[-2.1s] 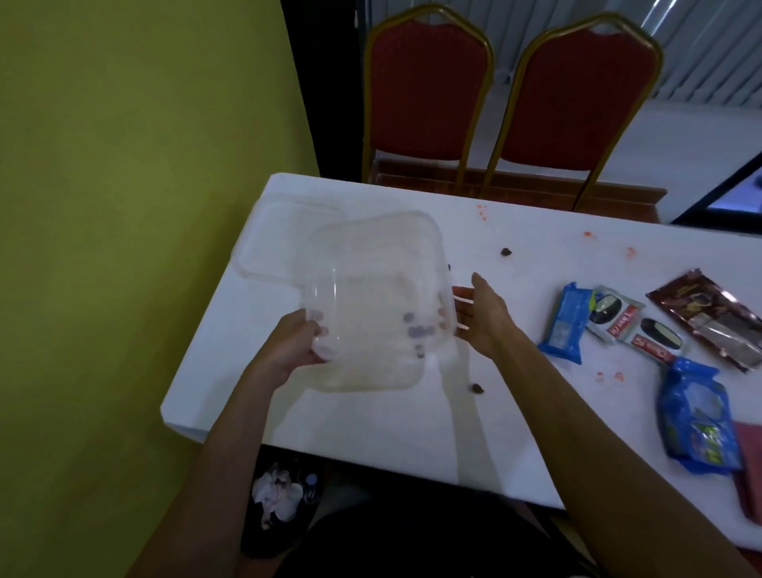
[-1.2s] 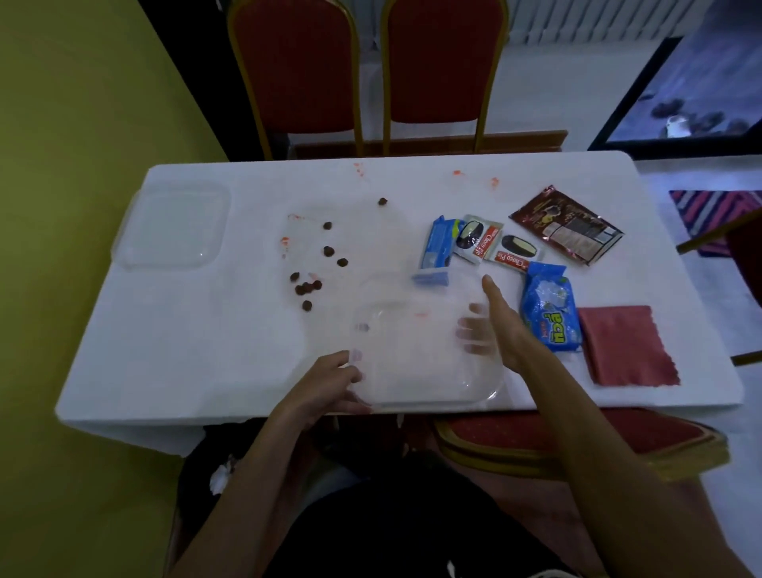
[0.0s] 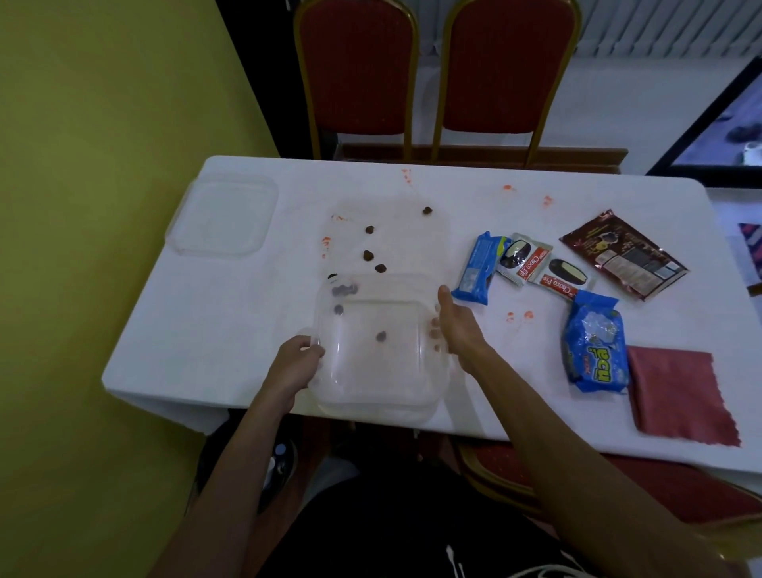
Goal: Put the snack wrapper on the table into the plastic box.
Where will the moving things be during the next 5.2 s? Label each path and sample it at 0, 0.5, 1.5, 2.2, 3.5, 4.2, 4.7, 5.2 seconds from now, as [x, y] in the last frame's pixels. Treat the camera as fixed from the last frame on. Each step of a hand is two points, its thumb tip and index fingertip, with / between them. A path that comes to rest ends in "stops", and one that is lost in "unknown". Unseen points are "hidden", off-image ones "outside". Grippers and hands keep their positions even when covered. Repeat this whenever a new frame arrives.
slim blue snack pack: [480, 267] [480, 267] [474, 263] [384, 329] [384, 373] stops
large blue snack bag: [595, 342] [595, 342] [595, 342] [595, 342] [593, 336] [500, 294] [409, 324] [417, 329]
left hand: [319, 350]/[327, 346] [326, 335]/[327, 323] [326, 313]/[333, 299] [374, 298]/[364, 296] [411, 354]/[427, 344] [452, 294]/[433, 291] [406, 320]/[388, 307] [404, 324]/[400, 305]
right hand: [446, 285]/[436, 310] [484, 280]/[496, 282] [471, 289]/[476, 291] [438, 350]/[431, 343] [564, 346]/[617, 335] [485, 302]/[523, 280] [424, 329]/[442, 309] [440, 341]/[443, 323]

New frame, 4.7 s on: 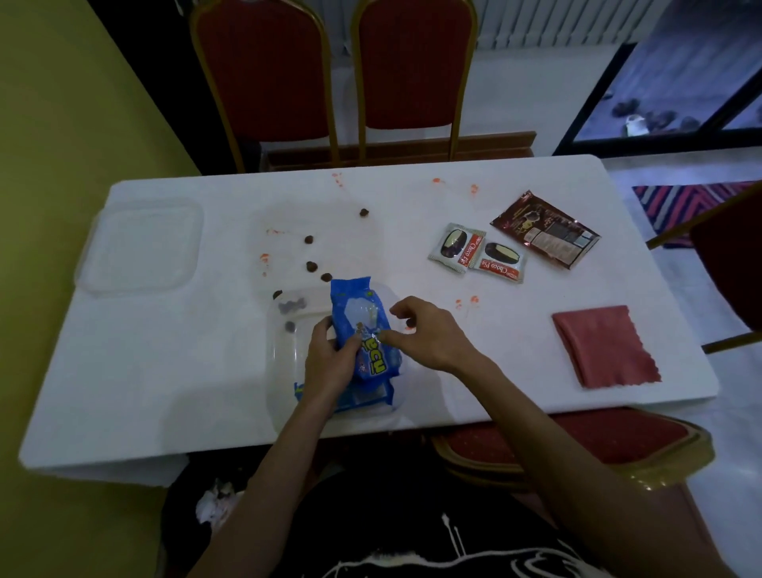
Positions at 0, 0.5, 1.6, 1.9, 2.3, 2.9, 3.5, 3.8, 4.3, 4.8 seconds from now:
Choco Pie packet: [457, 247] [457, 247] [457, 247] [457, 247] [457, 247] [465, 246] [430, 253] [335, 303] [322, 358] [322, 358]
Choco Pie packet: [500, 259] [500, 259] [500, 259] [500, 259] [499, 261] [498, 264] [475, 267] [383, 299] [332, 310] [313, 317]
left hand: [360, 327]/[340, 316] [358, 330]/[352, 312] [385, 341]/[356, 316] [396, 303]/[381, 274] [472, 263]/[464, 238] [476, 259]/[455, 229] [448, 262]/[432, 245] [353, 311]/[338, 292] [309, 360]/[290, 346] [317, 373]/[299, 338]
right hand: [379, 333]/[393, 309] [396, 341]/[396, 322] [404, 327]/[399, 316] [435, 290]/[431, 281] [483, 266]/[483, 253] [497, 261]/[518, 253] [474, 264]/[488, 267] [384, 295]/[397, 299] [336, 306]/[345, 308] [317, 311]/[331, 303]

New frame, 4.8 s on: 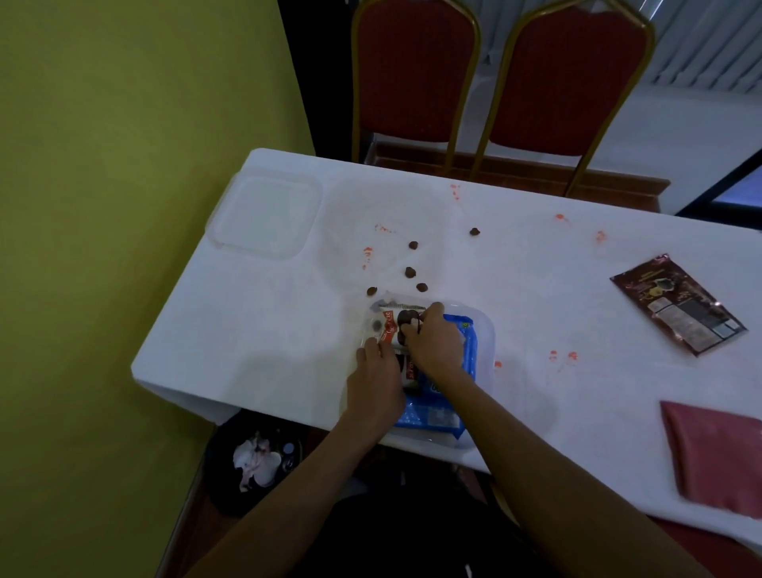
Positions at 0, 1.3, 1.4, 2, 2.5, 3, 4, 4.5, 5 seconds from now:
brown snack pouch: [677, 304] [677, 304] [677, 304] [677, 304] [682, 303] [644, 294] [414, 360] [407, 360] [407, 362]
left hand: [397, 382]/[388, 343] [441, 334]/[442, 327] [464, 325]/[467, 317] [619, 326]/[623, 313] [656, 329]/[653, 319] [678, 302]/[655, 311] [411, 346]/[403, 333] [402, 380]/[407, 342] [400, 389]/[407, 344]
right hand: [411, 321]/[426, 316] [459, 320]/[451, 317] [483, 315]/[477, 311] [685, 334]/[675, 323] [717, 333]/[718, 343] [681, 342]/[688, 350] [431, 369]/[450, 365] [423, 372]/[444, 366] [422, 366]/[437, 361]

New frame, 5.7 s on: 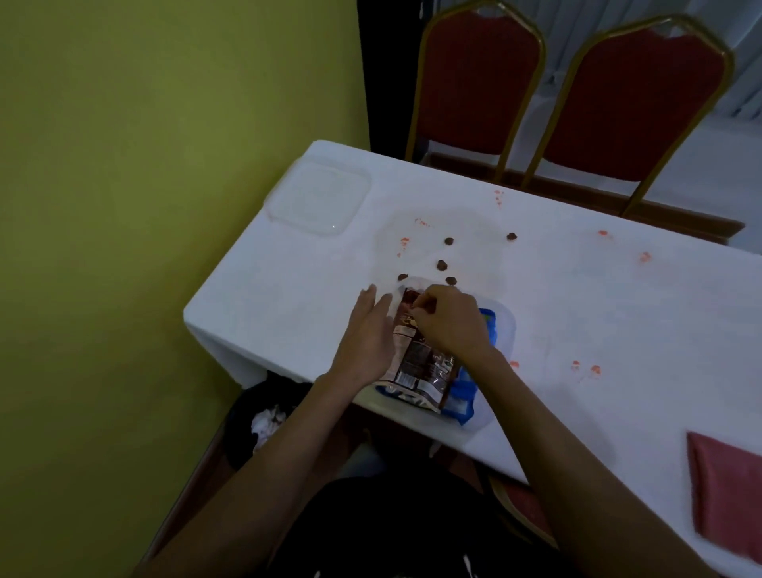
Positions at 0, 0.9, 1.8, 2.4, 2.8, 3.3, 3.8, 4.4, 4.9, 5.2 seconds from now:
clear plastic lid: [318, 195] [318, 195] [319, 196] [380, 190] [422, 213] [434, 329] [435, 347] [440, 353] stops
left hand: [384, 318]/[384, 287] [299, 247]/[294, 234] [294, 236]/[287, 199] [375, 204]/[378, 184] [387, 198]/[385, 174] [391, 263]/[397, 269] [399, 293]/[390, 286] [407, 291]/[397, 283] [407, 293]/[383, 297] [408, 291]/[386, 295]
right hand: [420, 307]/[416, 306] [335, 225]/[342, 237] [340, 201]/[335, 214] [436, 162]/[419, 200] [512, 218]/[520, 237] [504, 303]/[513, 325] [487, 325]/[515, 352] [499, 321]/[517, 328] [506, 314]/[519, 337] [505, 311]/[511, 335]

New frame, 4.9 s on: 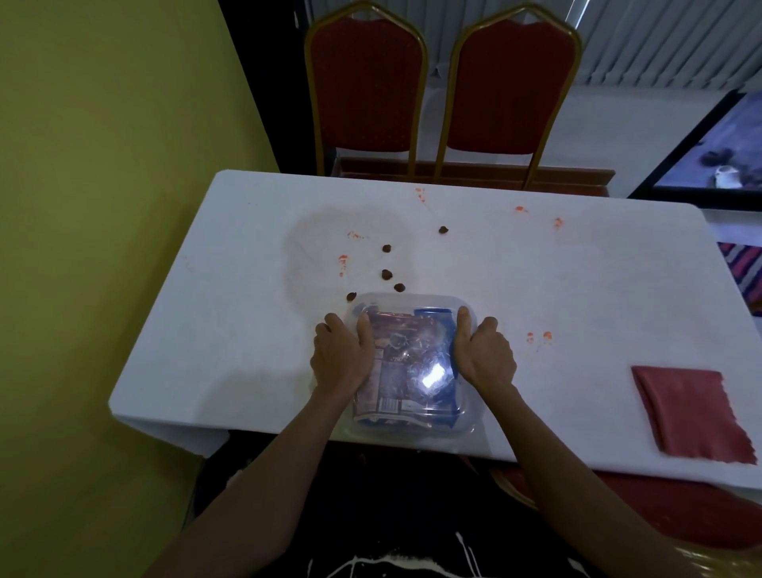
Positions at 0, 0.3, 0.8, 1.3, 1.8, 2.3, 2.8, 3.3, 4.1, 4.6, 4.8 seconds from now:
clear plastic box: [411, 367] [411, 367] [411, 367] [411, 367] [406, 361] [332, 340] [240, 296] [233, 234] [236, 212] stops
clear plastic lid: [412, 362] [411, 363] [412, 363] [412, 365] [408, 359] [330, 336] [235, 292] [229, 229] [232, 206] stops
large blue snack bag: [442, 355] [442, 355] [442, 355] [444, 359] [439, 352] [367, 323] [274, 282] [263, 224] [264, 203] stops
brown snack pouch: [398, 366] [398, 366] [398, 366] [399, 368] [395, 364] [322, 346] [229, 297] [222, 233] [227, 210] stops
left hand: [364, 316]/[340, 325] [364, 314]/[342, 323] [363, 334]/[342, 353] [364, 332]/[343, 352] [355, 341]/[337, 364] [271, 333]/[262, 364] [176, 299]/[174, 317] [173, 251]/[173, 242] [178, 216]/[183, 212] [229, 272]/[220, 268] [259, 281]/[257, 273]
right hand: [463, 310]/[479, 328] [462, 308]/[471, 328] [471, 329]/[476, 359] [477, 329]/[471, 361] [469, 343]/[480, 386] [386, 311]/[404, 348] [279, 269]/[294, 305] [257, 222]/[283, 233] [260, 199]/[281, 213] [276, 248]/[278, 254] [291, 266]/[292, 274]

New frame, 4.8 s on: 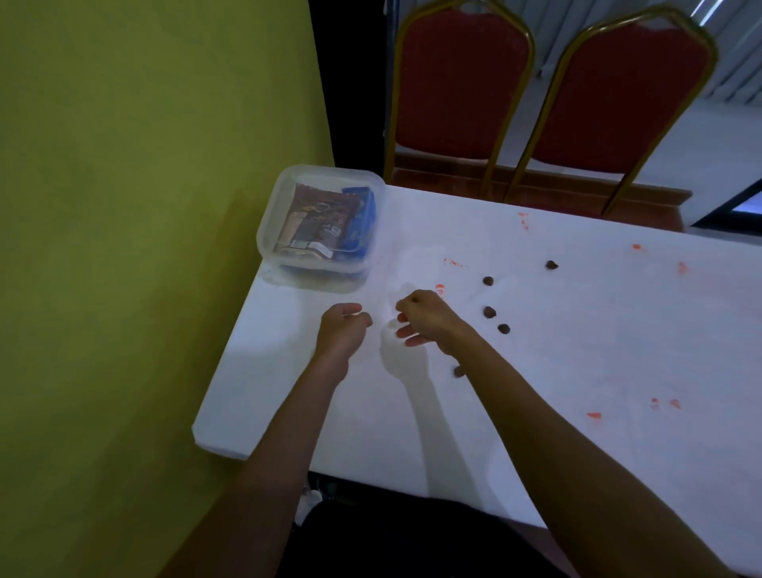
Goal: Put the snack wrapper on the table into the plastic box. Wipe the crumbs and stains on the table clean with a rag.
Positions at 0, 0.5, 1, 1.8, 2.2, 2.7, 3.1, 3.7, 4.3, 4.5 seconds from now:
red rag: outside outside outside outside [733, 494] [583, 481] [530, 410] [528, 346] [566, 270] [545, 275]
brown crumb: [458, 371] [458, 371] [458, 371] [458, 371] [458, 371] [458, 371] [496, 406] [460, 411] stops
left hand: [368, 319]/[361, 306] [443, 362]/[444, 346] [563, 419]/[567, 403] [629, 514]/[641, 484] [647, 515]/[635, 472] [494, 470]/[496, 432] [422, 424]/[390, 401] [430, 418]/[397, 402] stops
right hand: [402, 304]/[399, 310] [468, 341]/[461, 351] [587, 400]/[575, 404] outside [747, 510]/outside [603, 475]/[616, 468] [545, 412]/[555, 397] [536, 339]/[547, 329] [571, 265]/[579, 251] [559, 279]/[544, 270]

